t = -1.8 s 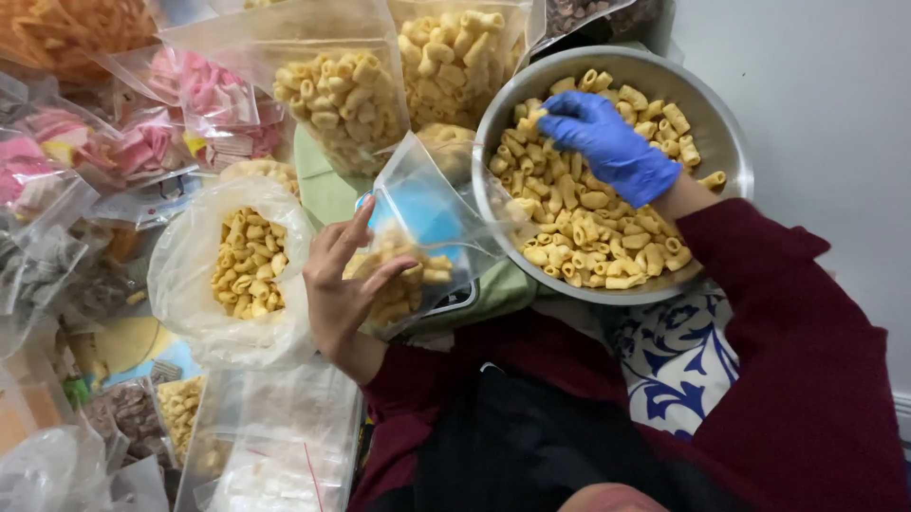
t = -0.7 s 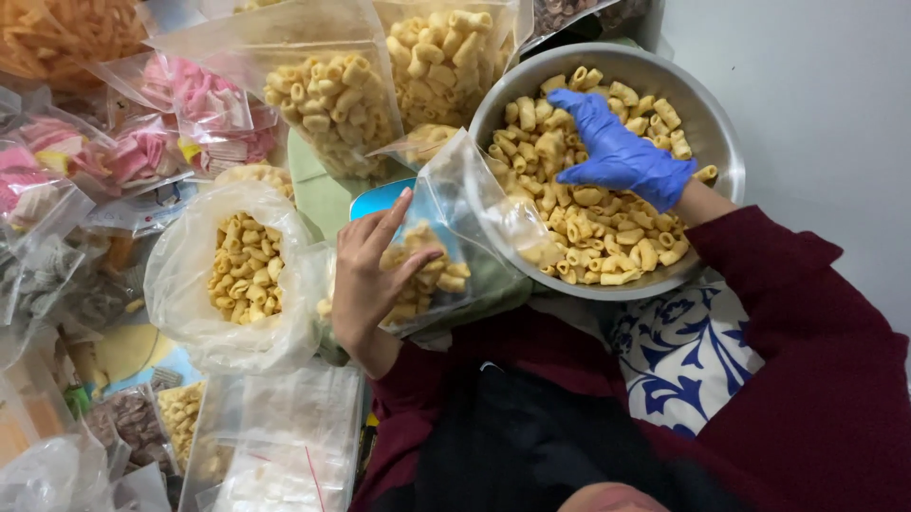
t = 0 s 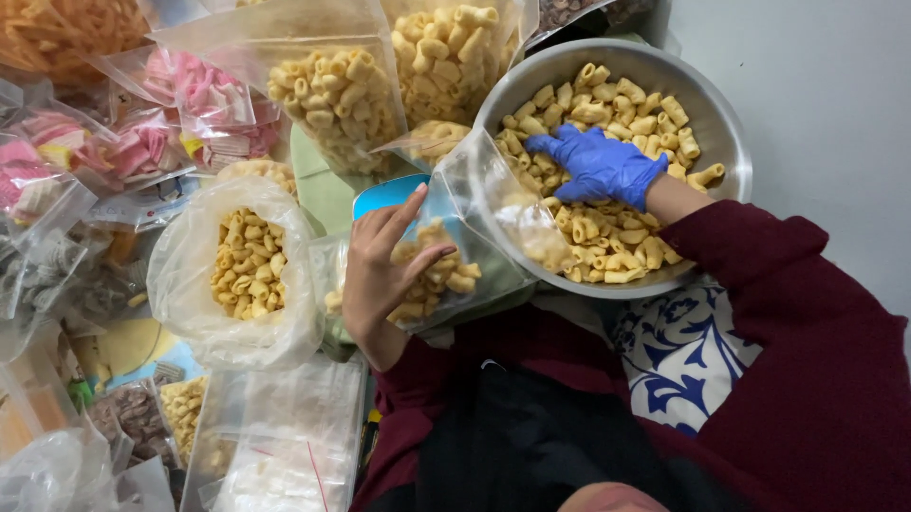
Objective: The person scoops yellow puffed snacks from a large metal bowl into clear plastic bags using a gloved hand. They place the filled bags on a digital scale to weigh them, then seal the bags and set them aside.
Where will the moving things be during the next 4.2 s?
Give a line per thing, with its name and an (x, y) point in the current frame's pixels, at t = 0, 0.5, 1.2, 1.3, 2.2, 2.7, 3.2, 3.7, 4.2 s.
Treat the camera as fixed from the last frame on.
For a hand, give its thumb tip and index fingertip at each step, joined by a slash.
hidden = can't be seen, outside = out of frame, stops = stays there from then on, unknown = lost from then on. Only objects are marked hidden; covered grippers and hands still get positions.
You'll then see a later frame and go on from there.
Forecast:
handful of yellow puffed snacks: (567, 159) (597, 140) (523, 198) (510, 204) hidden hidden hidden hidden hidden
handful of yellow puffed snacks: hidden hidden hidden hidden hidden hidden hidden (554, 168) (574, 120)
right hand: (555, 193)/(528, 144) (571, 144)/(578, 120) (542, 164)/(522, 159) (532, 204)/(514, 176) (569, 213)/(576, 121) (528, 224)/(502, 128) (532, 216)/(514, 155) (530, 203)/(516, 167) (542, 143)/(549, 112)

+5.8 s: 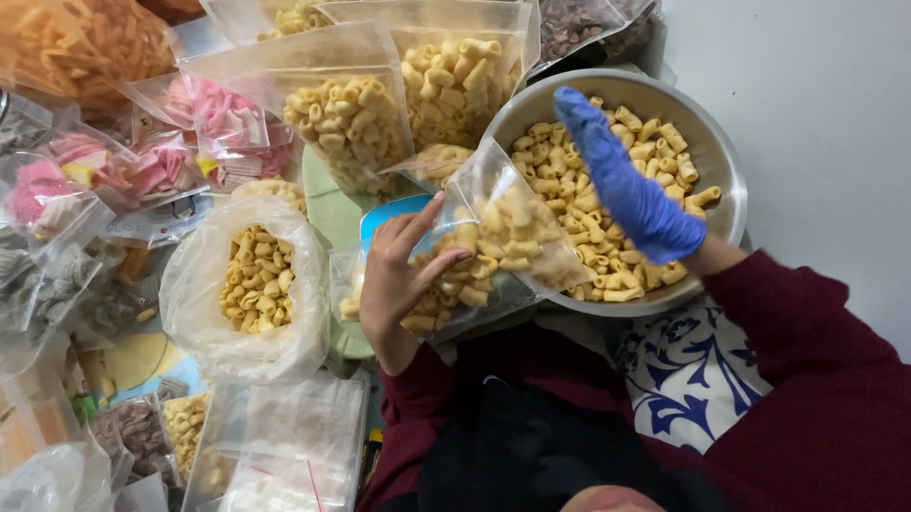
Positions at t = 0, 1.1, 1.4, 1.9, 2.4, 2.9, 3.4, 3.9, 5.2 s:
clear plastic zip bag of yellow snacks: (463, 256) (459, 258) (460, 259) (462, 258) (461, 258) (462, 258) (463, 259) (459, 260) (416, 186)
handful of yellow puffed snacks: hidden (588, 211) (589, 185) (593, 148) (555, 181) (544, 215) (520, 228) (517, 226) hidden
left hand: (471, 257)/(442, 194) (469, 256)/(441, 195) (470, 256)/(441, 194) (471, 255)/(442, 193) (470, 254)/(443, 194) (470, 254)/(442, 195) (472, 255)/(445, 196) (472, 256)/(443, 195) (415, 237)/(330, 184)
right hand: (573, 161)/(555, 107) (587, 244)/(561, 201) (565, 216)/(565, 170) (576, 143)/(603, 132) (527, 189)/(548, 152) (569, 179)/(546, 169) (529, 241)/(522, 162) (561, 206)/(536, 178) (526, 172)/(533, 162)

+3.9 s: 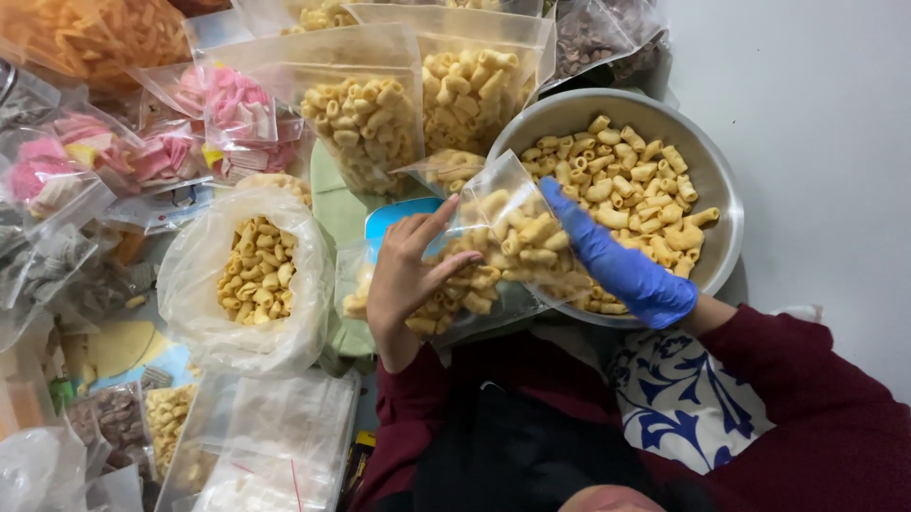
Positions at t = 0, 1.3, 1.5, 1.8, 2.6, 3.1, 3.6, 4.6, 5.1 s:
clear plastic zip bag of yellow snacks: (467, 262) (433, 185) (405, 179) (364, 181) (404, 194) (381, 216) (381, 213) (391, 208) (390, 208)
left hand: (480, 259)/(455, 197) (429, 236)/(348, 178) (418, 238)/(310, 181) (387, 232)/(280, 180) (357, 215)/(356, 210) (304, 240)/(307, 234) (303, 240)/(305, 232) (313, 234)/(317, 227) (318, 233)/(313, 219)
right hand: (572, 215)/(547, 186) (544, 179)/(550, 169) (517, 168)/(522, 155) (504, 207)/(504, 186) (489, 203)/(496, 188) (532, 280)/(518, 244) (599, 247)/(602, 221) (593, 270)/(590, 237) (590, 273)/(588, 238)

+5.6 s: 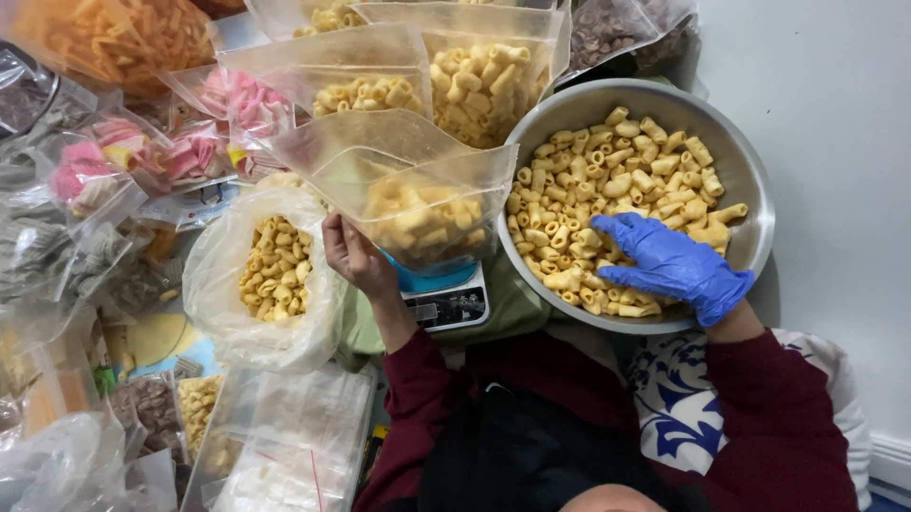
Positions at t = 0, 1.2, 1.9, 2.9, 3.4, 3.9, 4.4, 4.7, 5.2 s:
clear plastic zip bag of yellow snacks: (410, 196) (417, 197) (495, 197) (452, 231) (504, 258) stops
handful of yellow puffed snacks: hidden hidden hidden (606, 265) (615, 266) (641, 193) (615, 201) (599, 218) (569, 241)
left hand: (345, 220)/(349, 209) (385, 248)/(309, 199) (513, 263)/(396, 170) (426, 265)/(403, 245) (474, 261)/(468, 228) (481, 262)/(471, 227) stops
right hand: (602, 277)/(596, 222) (595, 278)/(583, 237) (595, 275)/(592, 221) (608, 299)/(584, 258) (606, 296)/(600, 263) (611, 224)/(620, 196) (587, 233)/(594, 203) (582, 250)/(583, 219) (633, 222)/(620, 196)

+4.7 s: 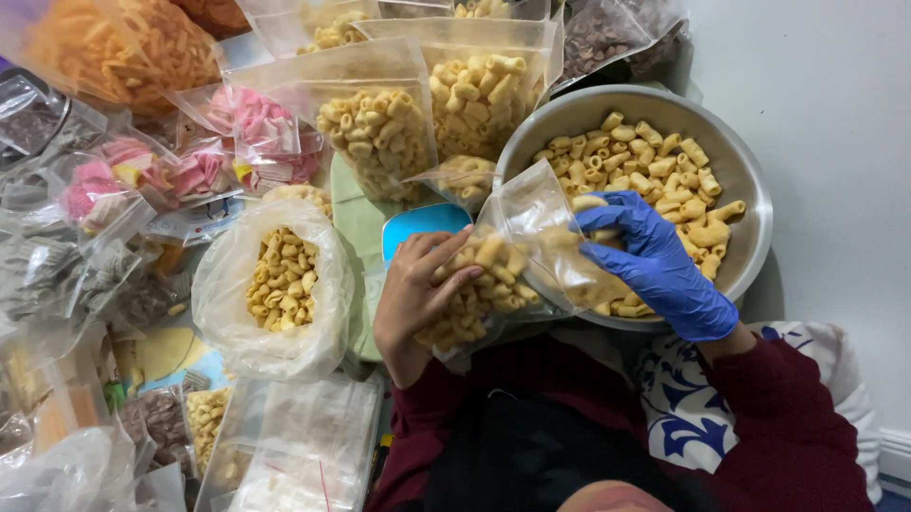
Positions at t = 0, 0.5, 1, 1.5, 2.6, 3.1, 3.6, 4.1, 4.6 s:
handful of yellow puffed snacks: (592, 219) (563, 243) (564, 245) (563, 249) hidden hidden hidden hidden hidden
handful of yellow puffed snacks: hidden hidden hidden hidden hidden hidden (632, 265) (638, 192) (594, 223)
right hand: (577, 252)/(577, 221) (625, 222)/(612, 197) (627, 309)/(592, 230) (639, 292)/(632, 208) (639, 289)/(612, 243) (635, 277)/(618, 237) (633, 283)/(614, 248) (622, 202)/(637, 170) (585, 227)/(586, 196)

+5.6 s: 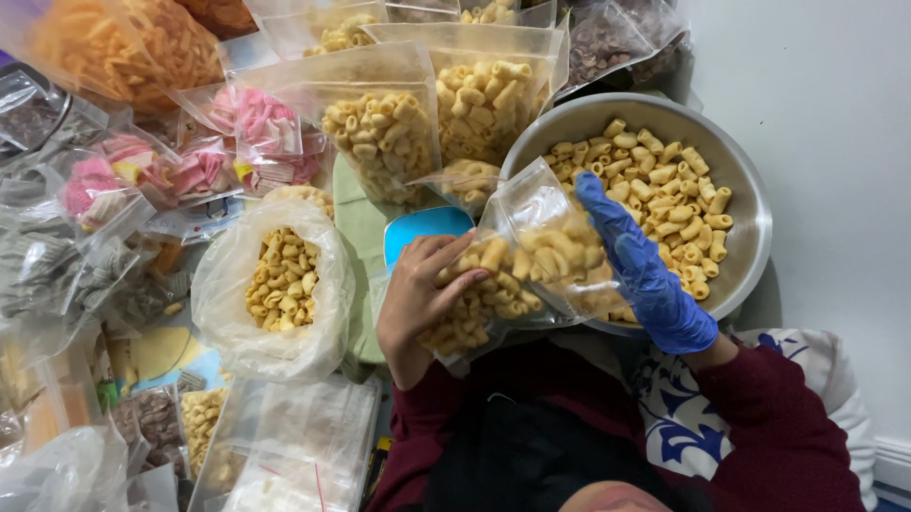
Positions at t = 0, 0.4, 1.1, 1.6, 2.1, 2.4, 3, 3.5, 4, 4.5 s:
right hand: (586, 259)/(569, 191) (630, 227)/(585, 184) (635, 276)/(638, 197) (643, 288)/(628, 220) (638, 290)/(624, 227) (643, 290)/(634, 238) (638, 286)/(621, 248) (631, 287)/(614, 260) (622, 290)/(618, 273) (628, 301)/(611, 260)

